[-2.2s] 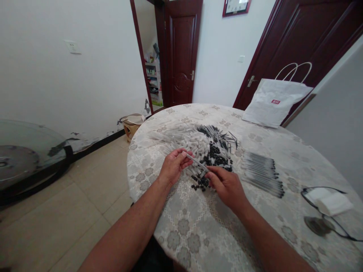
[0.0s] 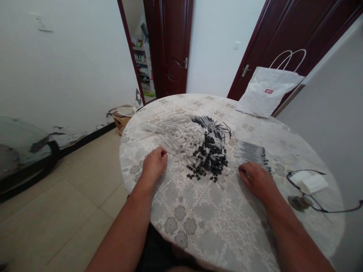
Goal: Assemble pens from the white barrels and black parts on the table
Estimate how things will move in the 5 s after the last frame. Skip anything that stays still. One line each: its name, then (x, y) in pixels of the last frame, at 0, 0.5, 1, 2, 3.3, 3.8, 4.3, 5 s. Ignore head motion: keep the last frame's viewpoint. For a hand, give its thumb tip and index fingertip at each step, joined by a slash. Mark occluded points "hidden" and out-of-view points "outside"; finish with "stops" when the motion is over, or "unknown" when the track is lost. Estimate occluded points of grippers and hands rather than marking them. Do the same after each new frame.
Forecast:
translucent white pen barrel: hidden hidden hidden (162, 159) (186, 140) (188, 142) (197, 154) (189, 145)
thin pen ink refill: hidden hidden hidden (223, 141) (223, 155) (218, 153) (212, 161) hidden
left hand: (165, 155)/(167, 154) (166, 155)/(169, 149) (168, 156)/(169, 154) (160, 160)/(160, 160) (188, 141)/(184, 140) (190, 143)/(186, 142) (202, 156)/(198, 154) (191, 145)/(190, 144)
right hand: (241, 171)/(241, 173) (240, 169)/(239, 170) (241, 166)/(239, 167) (223, 145)/(225, 146) (232, 155)/(235, 163) (229, 156)/(231, 166) (216, 163)/(217, 168) (201, 179)/(199, 180)

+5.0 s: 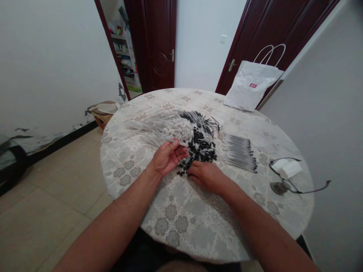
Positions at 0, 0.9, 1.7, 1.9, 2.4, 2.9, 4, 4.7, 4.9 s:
translucent white pen barrel: (177, 143) (182, 146) (184, 146) (182, 147) (183, 147) (183, 149) (184, 149) (194, 145) (206, 137)
small black pen tip: (188, 174) (197, 151) (198, 151) (197, 151) (199, 152) (199, 154) (199, 155) hidden hidden
left hand: (179, 142)/(179, 141) (188, 148)/(186, 145) (191, 150)/(189, 147) (190, 150)/(189, 147) (190, 150)/(189, 147) (191, 151)/(189, 149) (191, 152)/(191, 150) (184, 145)/(184, 147) (178, 145)/(178, 144)
right hand: (191, 176)/(189, 177) (198, 154)/(199, 152) (200, 155)/(199, 154) (200, 154)/(199, 152) (201, 155)/(199, 153) (200, 156)/(200, 154) (201, 157)/(200, 160) (206, 154)/(202, 156) (216, 147)/(211, 148)

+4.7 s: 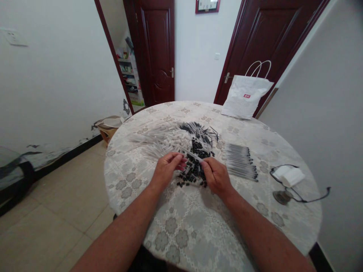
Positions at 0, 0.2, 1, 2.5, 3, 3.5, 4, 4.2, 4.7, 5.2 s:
translucent white pen barrel: (192, 155) (207, 148) (216, 151) (186, 155) (181, 156) (196, 159) (238, 175) (239, 173) (231, 179) (231, 179)
left hand: (183, 156)/(184, 157) (178, 155)/(178, 154) (199, 161)/(197, 158) (175, 148)/(175, 147) (174, 147)/(174, 147) (184, 152)/(185, 152) (176, 152)/(176, 150) (176, 152)/(176, 151) (172, 154)/(173, 152) (174, 157)/(174, 155)
right hand: (204, 163)/(201, 166) (214, 157)/(209, 157) (216, 156)/(212, 152) (201, 167)/(197, 162) (197, 164)/(196, 166) (200, 167)/(199, 169) (245, 180)/(244, 179) (245, 179)/(244, 179) (243, 178)/(243, 178) (214, 169)/(214, 168)

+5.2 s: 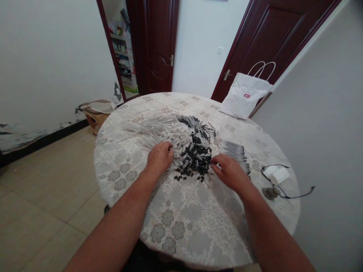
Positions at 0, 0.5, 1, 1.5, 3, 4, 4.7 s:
translucent white pen barrel: hidden hidden hidden hidden (142, 140) (136, 138) (157, 139)
thin pen ink refill: hidden hidden hidden hidden (214, 134) (166, 175) (181, 157)
left hand: (172, 151)/(172, 148) (171, 154)/(175, 149) (148, 145)/(147, 142) (146, 154)/(151, 152) (145, 141)/(141, 136) (136, 132)/(135, 131) (160, 135)/(157, 138)
right hand: (212, 164)/(211, 164) (206, 159)/(203, 159) (206, 160)/(204, 160) (210, 157)/(209, 156) (216, 140)/(219, 141) (174, 184)/(176, 186) (190, 164)/(189, 162)

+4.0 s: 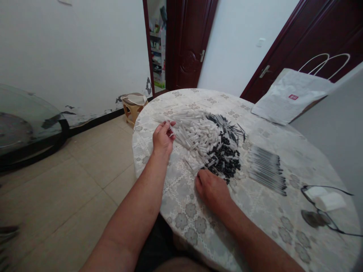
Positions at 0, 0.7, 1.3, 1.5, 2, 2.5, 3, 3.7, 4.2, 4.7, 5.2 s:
translucent white pen barrel: (168, 128) (188, 132) (189, 131) (189, 131) (206, 145) (214, 154) (204, 141) (204, 143) (213, 146) (209, 147) (210, 148)
thin pen ink refill: (191, 168) (209, 154) (208, 152) (208, 152) (217, 158) hidden hidden hidden hidden hidden hidden
small black pen tip: hidden hidden hidden hidden hidden hidden hidden (226, 170) (227, 152) (222, 154) (222, 155)
left hand: (170, 123)/(169, 122) (192, 128)/(187, 131) (192, 129)/(188, 130) (193, 129)/(188, 131) (209, 144)/(204, 142) (214, 151)/(212, 152) (206, 140)/(206, 143) (206, 140)/(206, 143) (218, 145)/(215, 145) (216, 150)/(213, 149) (217, 151)/(215, 149)
right hand: (198, 178)/(200, 181) (218, 162)/(216, 160) (216, 163)/(214, 162) (216, 163)/(214, 162) (220, 162)/(217, 158) (228, 158)/(226, 159) (239, 175)/(235, 175) (230, 175)/(228, 174) (232, 153)/(230, 152) (224, 157)/(222, 155) (224, 158)/(223, 155)

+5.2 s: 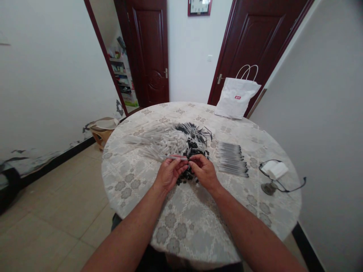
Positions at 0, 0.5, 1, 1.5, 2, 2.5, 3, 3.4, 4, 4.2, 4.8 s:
right hand: (190, 163)/(190, 160) (190, 163)/(190, 161) (190, 163)/(190, 161) (191, 164)/(189, 164) (191, 166)/(190, 162) (191, 166)/(191, 163) (192, 164)/(192, 171) (191, 165)/(190, 170) (193, 164)/(192, 170) (192, 165)/(192, 170) (190, 166)/(187, 164)

